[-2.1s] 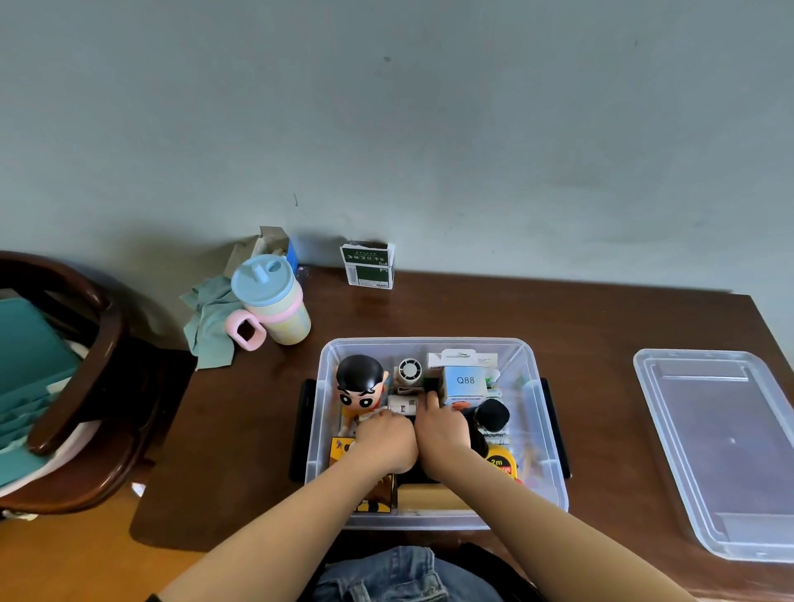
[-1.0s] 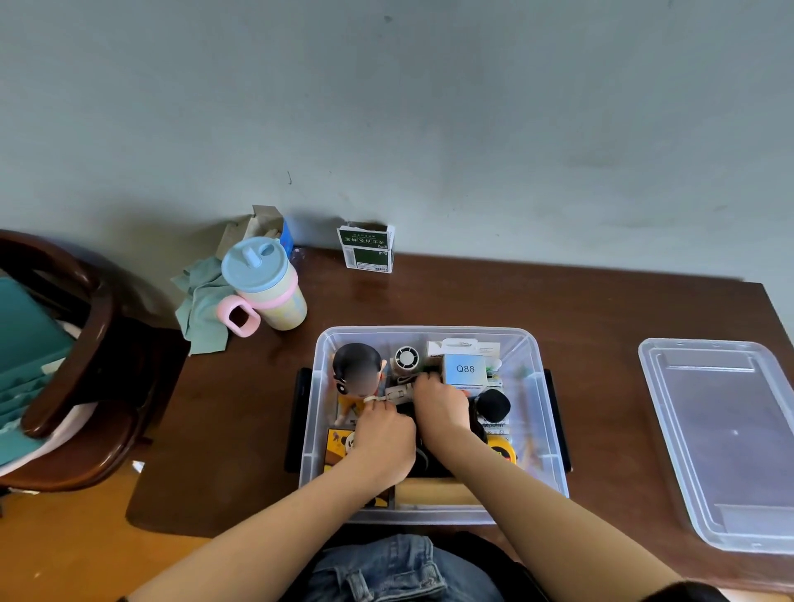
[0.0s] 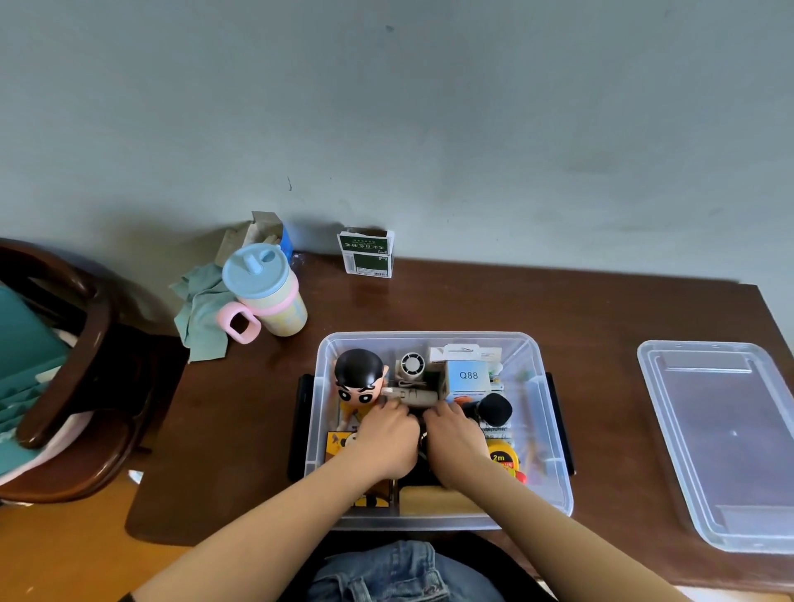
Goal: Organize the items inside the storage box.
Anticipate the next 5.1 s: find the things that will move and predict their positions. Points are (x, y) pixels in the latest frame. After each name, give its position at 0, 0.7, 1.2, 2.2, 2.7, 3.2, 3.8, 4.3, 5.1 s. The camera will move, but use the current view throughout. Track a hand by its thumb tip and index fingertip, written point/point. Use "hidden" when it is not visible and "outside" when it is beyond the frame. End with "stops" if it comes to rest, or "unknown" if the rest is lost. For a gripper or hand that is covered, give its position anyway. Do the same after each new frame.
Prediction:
coiled black cable: (423, 434) (447, 443) (452, 442) (449, 400) (437, 397) (412, 385) (414, 378) (419, 412) (430, 407)
left hand: (409, 433)/(407, 419) (400, 427)/(387, 444) (398, 455)/(428, 452) (407, 386)/(421, 382) (421, 369)/(419, 349) (403, 366)/(409, 385) (426, 378)/(429, 368) (418, 407)/(425, 407) (410, 404)/(416, 391)
right hand: (433, 443)/(427, 412) (494, 414)/(492, 400) (496, 436)/(478, 426) (503, 391)/(484, 400) (469, 387)/(447, 392) (455, 387)/(436, 400) (415, 472)/(408, 450) (417, 473)/(410, 461) (435, 424)/(449, 422)

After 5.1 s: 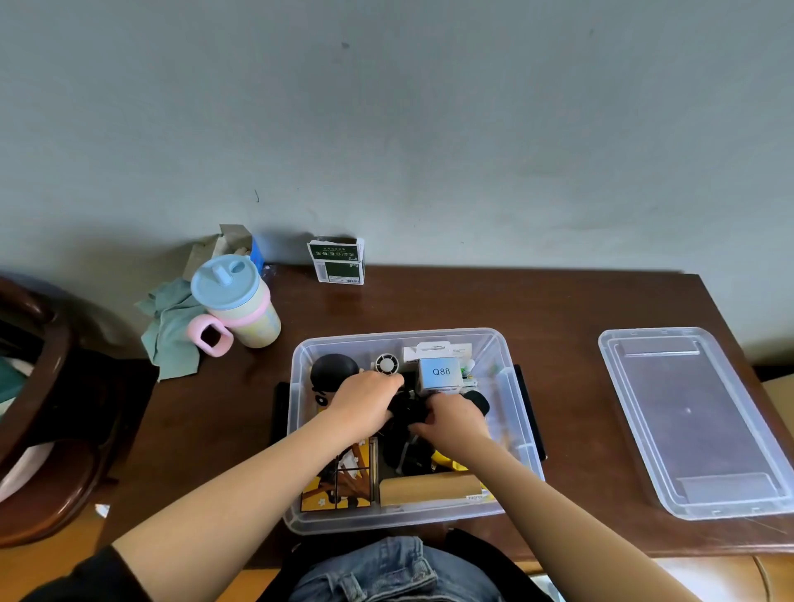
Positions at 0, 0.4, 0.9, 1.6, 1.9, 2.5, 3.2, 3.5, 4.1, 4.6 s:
black cable bundle with white tie: (437, 439) (437, 439) (437, 439) (437, 439) (437, 439) (437, 439) (437, 439) (434, 443) (427, 451) (413, 453)
slim yellow pen-like tool: (448, 462) (448, 462) (448, 461) (448, 460) (448, 460) (441, 460) (457, 460) (490, 419) stops
left hand: (387, 405)/(392, 392) (387, 407)/(400, 389) (388, 407)/(393, 395) (394, 425)/(405, 429) (401, 426)/(414, 424) (399, 428)/(405, 428) (390, 426)/(400, 434) (388, 433)/(391, 446) (395, 423)/(413, 408) (399, 445)/(394, 447)
right hand: (413, 423)/(426, 420) (417, 426)/(432, 431) (415, 452)/(417, 443) (411, 439)/(408, 426) (462, 450)/(447, 436) (433, 458)/(451, 449) (450, 421)/(458, 424) (436, 436)/(442, 430) (441, 444)/(447, 442) (457, 420)/(450, 432)

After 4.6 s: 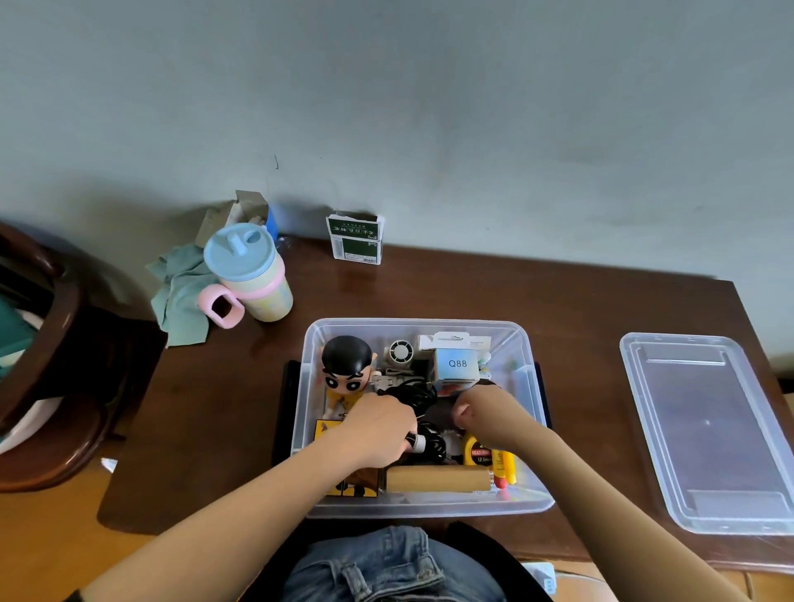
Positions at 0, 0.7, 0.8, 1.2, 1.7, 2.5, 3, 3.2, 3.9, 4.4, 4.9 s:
coiled black cable: (413, 396) (413, 396) (413, 396) (415, 396) (415, 393) (406, 401) (415, 399) (413, 402) (426, 410) stops
small round translucent case: hidden hidden hidden hidden hidden hidden hidden hidden (450, 413) (455, 398) (372, 394)
left hand: (408, 434)/(402, 435) (401, 430)/(396, 431) (401, 430)/(398, 430) (400, 432)/(399, 427) (402, 424)/(407, 426) (385, 396)/(392, 370) (391, 385)/(398, 387) (391, 388)/(391, 389) (417, 403)/(426, 400) (459, 404)/(459, 381) (361, 380)/(383, 371)
right hand: (469, 414)/(460, 425) (458, 434)/(448, 420) (457, 433)/(448, 421) (478, 423)/(461, 389) (432, 441)/(434, 421) (419, 457)/(421, 411) (437, 454)/(419, 408) (441, 452)/(420, 405) (455, 405)/(462, 410) (459, 397)/(463, 394) (488, 433)/(480, 431)

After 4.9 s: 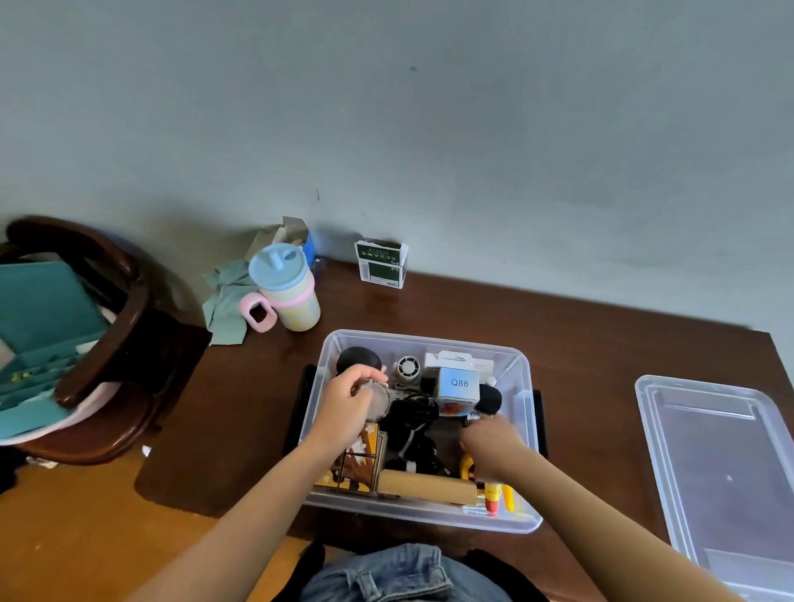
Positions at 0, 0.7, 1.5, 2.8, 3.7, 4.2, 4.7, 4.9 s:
coiled black cable: (409, 413) (416, 406) (423, 399) (421, 402) (421, 402) (421, 405) (416, 394) (416, 394)
yellow tape measure: (468, 464) (462, 409) (454, 421) (443, 426) (448, 419) stops
left hand: (366, 386)/(387, 380) (452, 424)/(448, 413) (415, 403)/(427, 378) (404, 400)/(401, 397) (421, 417)/(408, 401) (412, 413)/(410, 401) (421, 403)/(419, 387) (422, 417)/(418, 419)
right hand: (485, 454)/(478, 452) (469, 420)/(475, 409) (456, 421)/(458, 405) (452, 470)/(454, 438) (443, 418)/(437, 433) (438, 414)/(433, 431) (502, 417)/(489, 410) (499, 407)/(487, 393)

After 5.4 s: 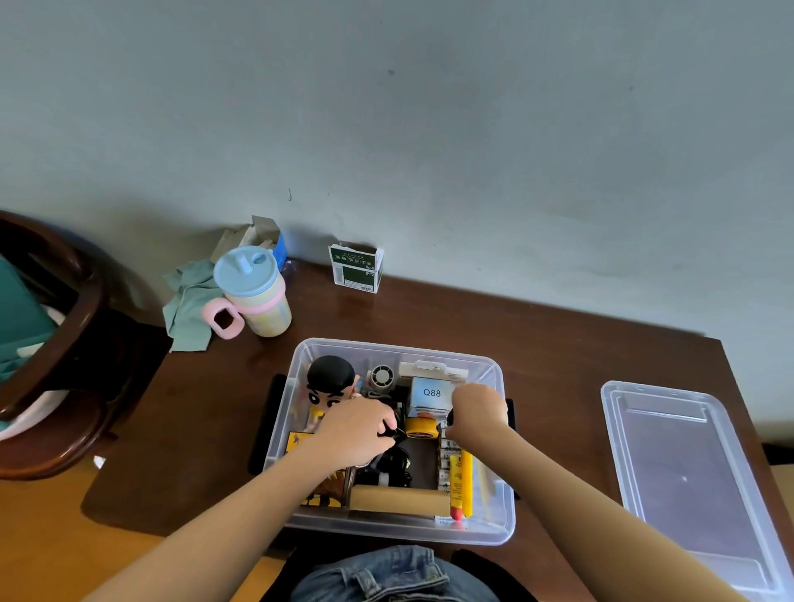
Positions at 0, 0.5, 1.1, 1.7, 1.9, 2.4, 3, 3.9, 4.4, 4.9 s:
small bottle with black cap: (450, 417) (446, 443) (431, 450) (431, 456) (439, 444) (451, 442) (451, 444) (444, 464) stops
left hand: (394, 430)/(398, 418) (394, 393)/(402, 411) (382, 457)/(407, 442) (383, 469)/(405, 451) (402, 446)/(415, 441) (418, 464)/(427, 448) (435, 447)/(416, 452) (421, 452)/(425, 448) (405, 466)/(415, 443) (391, 456)/(412, 452)
right hand: (451, 421)/(457, 412) (441, 456)/(463, 449) (428, 460)/(440, 444) (427, 467)/(440, 446) (437, 454)/(450, 435) (447, 455)/(459, 434) (446, 454)/(461, 435) (457, 466)/(453, 442) (448, 468)/(450, 441) (444, 472)/(450, 443)

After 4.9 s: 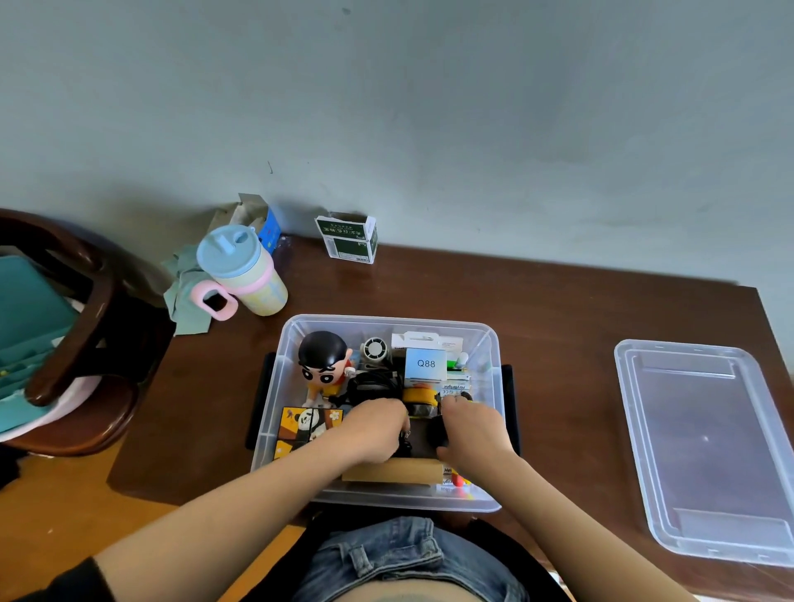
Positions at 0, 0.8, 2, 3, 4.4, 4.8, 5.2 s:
black cable bundle with white tie: hidden (397, 448) (393, 446) (379, 449) (379, 449) hidden hidden
yellow lip balm tube with red cap: (458, 478) (458, 478) (458, 478) (452, 467) (395, 393) (420, 424) (422, 438)
left hand: (386, 427)/(410, 422) (379, 426)/(405, 418) (385, 432)/(410, 426) (391, 426)/(401, 412) (412, 405)/(415, 412) (358, 434)/(383, 446) (357, 434)/(371, 433)
right hand: (441, 441)/(447, 412) (418, 445)/(426, 412) (474, 399)/(454, 398) (471, 417)/(465, 421) (404, 395)/(411, 405) (435, 418)/(438, 413) (444, 434)/(441, 434)

